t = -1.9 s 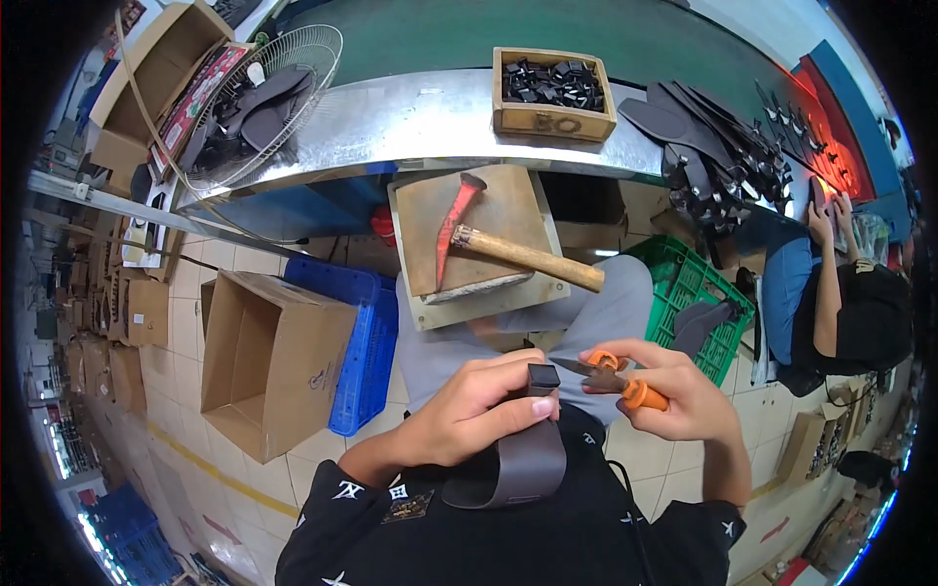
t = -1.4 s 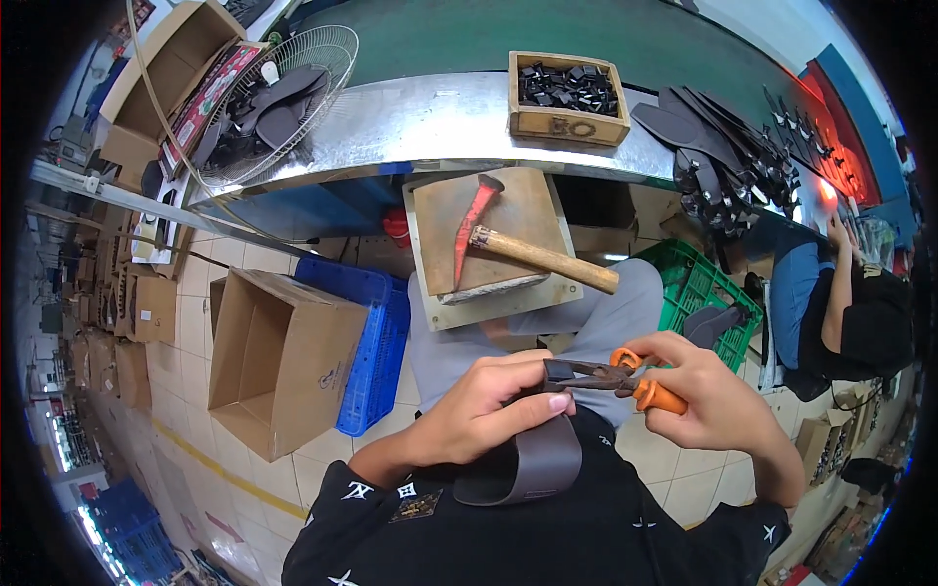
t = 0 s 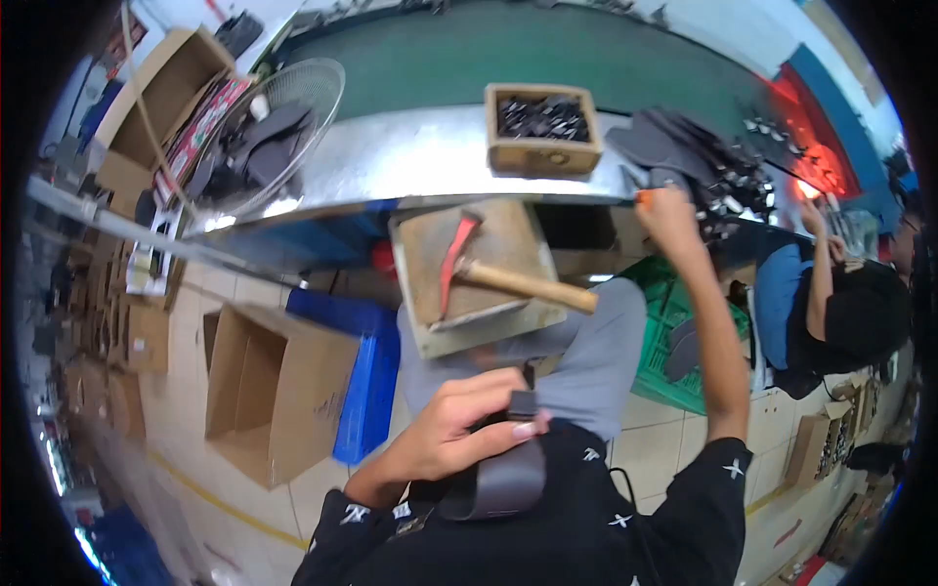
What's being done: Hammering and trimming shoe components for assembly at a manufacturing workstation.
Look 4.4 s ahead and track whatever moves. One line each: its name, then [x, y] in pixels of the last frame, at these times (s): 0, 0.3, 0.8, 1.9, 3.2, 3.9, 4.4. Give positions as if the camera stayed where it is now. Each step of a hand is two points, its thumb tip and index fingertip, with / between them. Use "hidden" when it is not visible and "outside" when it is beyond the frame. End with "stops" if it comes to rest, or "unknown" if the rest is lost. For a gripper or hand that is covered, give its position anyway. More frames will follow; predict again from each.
red-headed hammer with wooden handle: [498, 277] [498, 277] [498, 277] [498, 277] [498, 277] [670, 358] [676, 371]
dark heeled shoe sole: [509, 478] [444, 417] [518, 368] [550, 408] [510, 240] [465, 305] [464, 305]
left hand: [527, 432]/[538, 420] [475, 351]/[483, 352] [542, 324]/[549, 311] [585, 341]/[588, 322] [542, 272]/[522, 176] [469, 211]/[423, 179] [490, 128]/[487, 124]
right hand: [647, 206]/[652, 207] [597, 198]/[602, 203] [587, 331]/[584, 336] [604, 387]/[609, 335] [575, 264]/[542, 258] [626, 381]/[635, 385] [642, 371]/[634, 364]

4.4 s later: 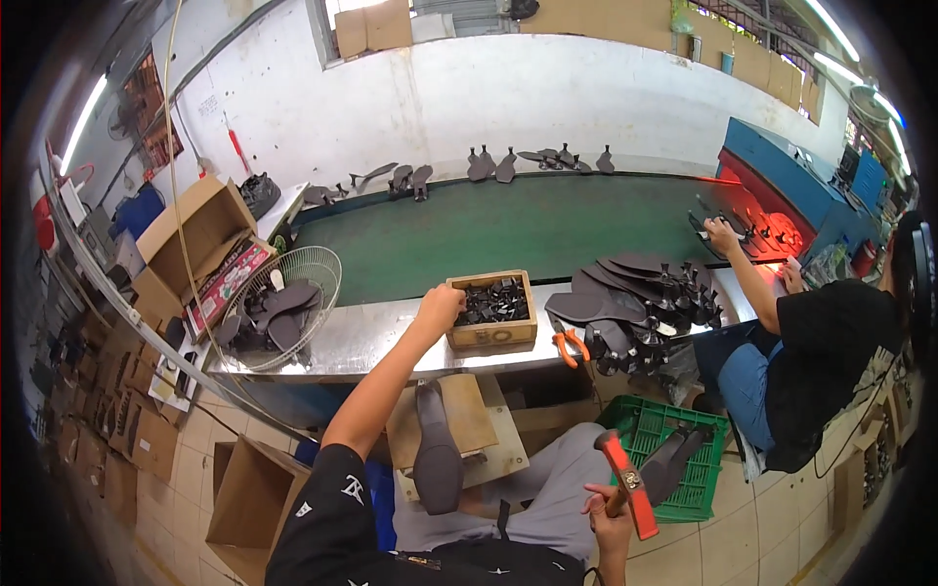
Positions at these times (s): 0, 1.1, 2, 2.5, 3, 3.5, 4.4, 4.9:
red-headed hammer with wooden handle: [626, 486] [474, 345] [465, 383] [452, 390] [489, 407] [554, 379] [476, 440] [476, 440]
dark heeled shoe sole: [435, 451] [444, 457] [456, 471] [458, 475] [456, 472] [454, 470] [465, 568] outside
small black heel tip: hidden [445, 382] [439, 401] [443, 402] [447, 402] [443, 406] [456, 506] [478, 566]
left hand: [461, 308]/[459, 305] [440, 394]/[434, 383] [449, 415]/[442, 404] [450, 414]/[443, 399] [446, 416]/[447, 402] [454, 428]/[402, 369] [452, 528]/[464, 527] outside/[470, 585]
right hand: [594, 492]/[591, 488] [455, 391]/[454, 379] [459, 409]/[451, 392] [458, 404]/[454, 388] [482, 443]/[481, 414] [505, 442]/[502, 412] [460, 521]/[447, 494] [464, 571]/[469, 548]

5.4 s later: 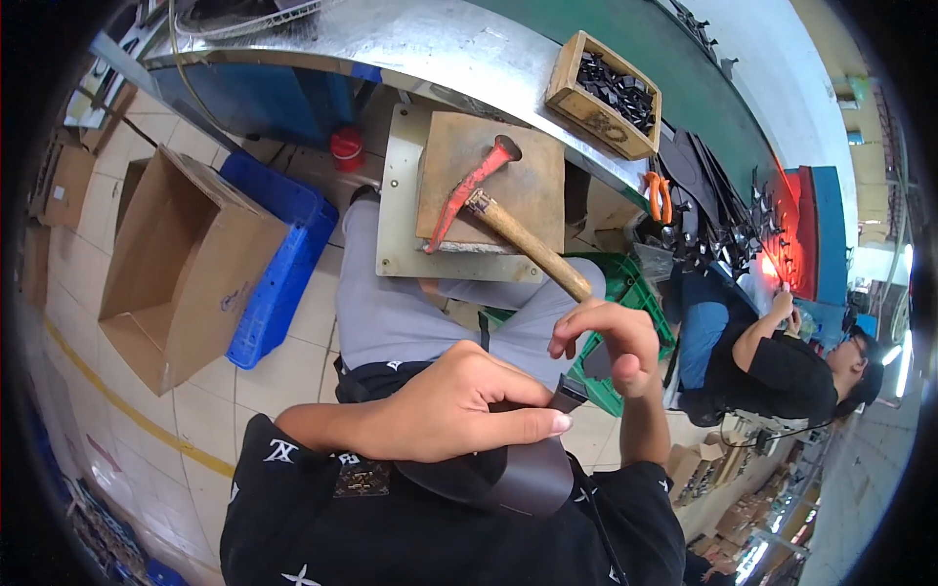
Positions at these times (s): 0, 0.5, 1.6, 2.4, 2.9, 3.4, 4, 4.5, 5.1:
red-headed hammer with wooden handle: [506, 227] [506, 227] [506, 227] [564, 281] [622, 358] [615, 350] [720, 322] [720, 334] [536, 126]
dark heeled shoe sole: [528, 472] [404, 21] hidden hidden hidden hidden hidden hidden hidden
dark heeled shoe sole: hidden hidden [756, 401] [527, 279] [546, 281] [546, 281] [546, 281] [546, 281] [494, 264]
small black heel tip: hidden hidden hidden hidden hidden hidden hidden [651, 311] [508, 150]
left hand: [550, 430]/[538, 429] outside [666, 220]/[716, 132] [516, 124]/[513, 118] [575, 91]/[584, 80] [591, 92]/[592, 87] [676, 179]/[668, 180] [632, 303]/[644, 280] [501, 169]/[499, 143]
right hand: [636, 371]/[561, 328] [611, 349]/[591, 359] [685, 289]/[709, 287] [583, 347]/[590, 353] [596, 358]/[595, 349] [598, 344]/[592, 338] [689, 304]/[695, 280] [651, 330]/[658, 310] [521, 163]/[523, 144]

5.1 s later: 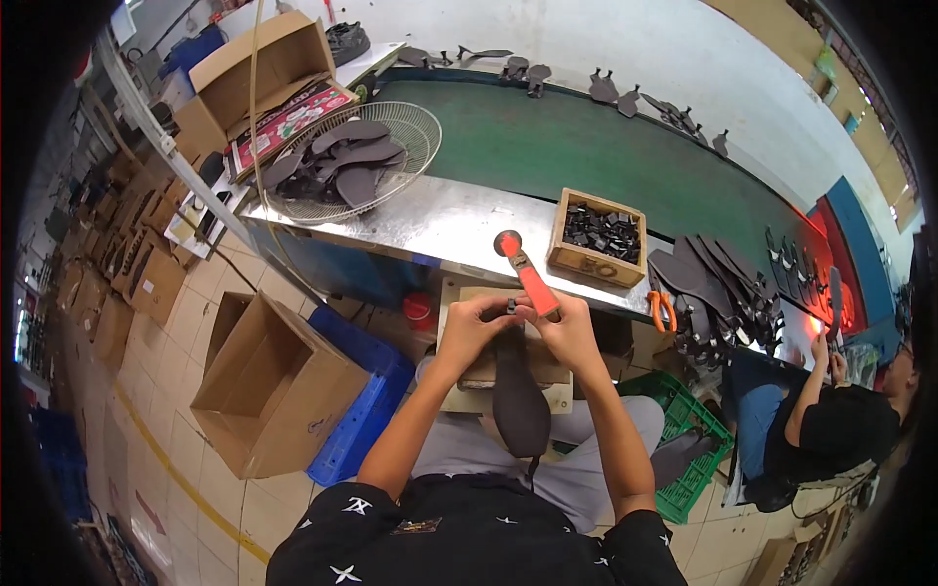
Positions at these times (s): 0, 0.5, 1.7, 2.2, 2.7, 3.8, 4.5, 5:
red-headed hammer with wooden handle: [532, 281] [525, 293] [545, 324] [615, 313] [528, 355] stops
orange-handled pliers: [661, 303] [661, 303] [661, 303] [661, 303] [657, 295] [637, 457] [633, 461] [632, 464]
dark heeled shoe sole: [517, 393] [520, 395] [520, 396] [514, 398] [515, 474] [553, 511] stops
small black heel tip: [513, 305] [512, 309] hidden [517, 342] [534, 398] [583, 445] stops
left hand: [514, 319]/[511, 299] [513, 322]/[509, 303] [519, 342]/[472, 266] [517, 354]/[525, 333] [539, 415]/[544, 430] [581, 467]/[567, 470] [584, 460]/[556, 461] [579, 459]/[550, 469]
right hand: [524, 313]/[523, 297] [534, 321]/[529, 305] [547, 370]/[554, 354] [594, 353]/[599, 324] [651, 303]/[670, 303] [664, 494]/[645, 473] [650, 498]/[642, 484] [648, 499]/[639, 483]

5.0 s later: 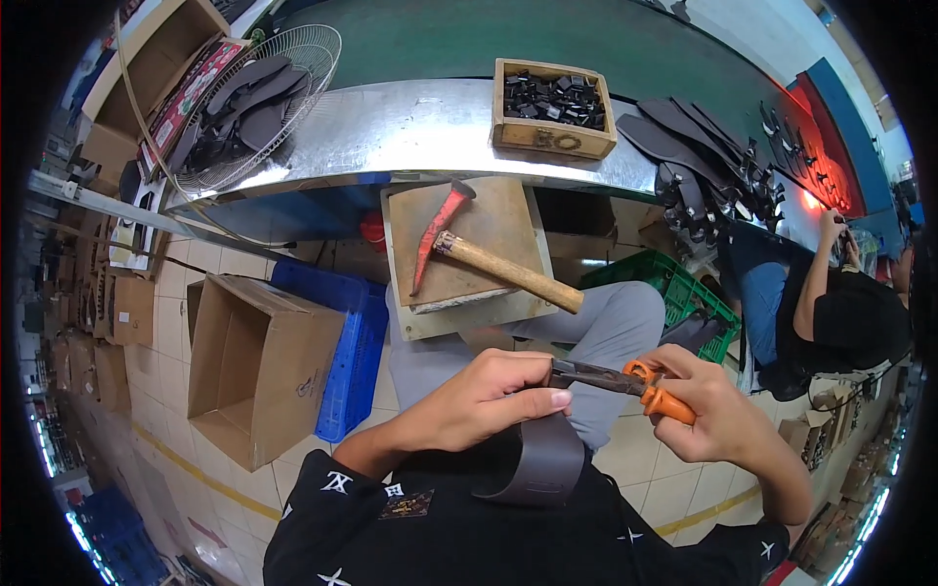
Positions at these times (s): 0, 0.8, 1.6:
orange-handled pliers: [636, 387] [634, 395] [664, 203]
left hand: [567, 396]/[535, 407] [564, 411]/[560, 428] [552, 409]/[554, 422]
right hand: [661, 428]/[648, 407] [662, 433]/[651, 412] [671, 228]/[665, 218]

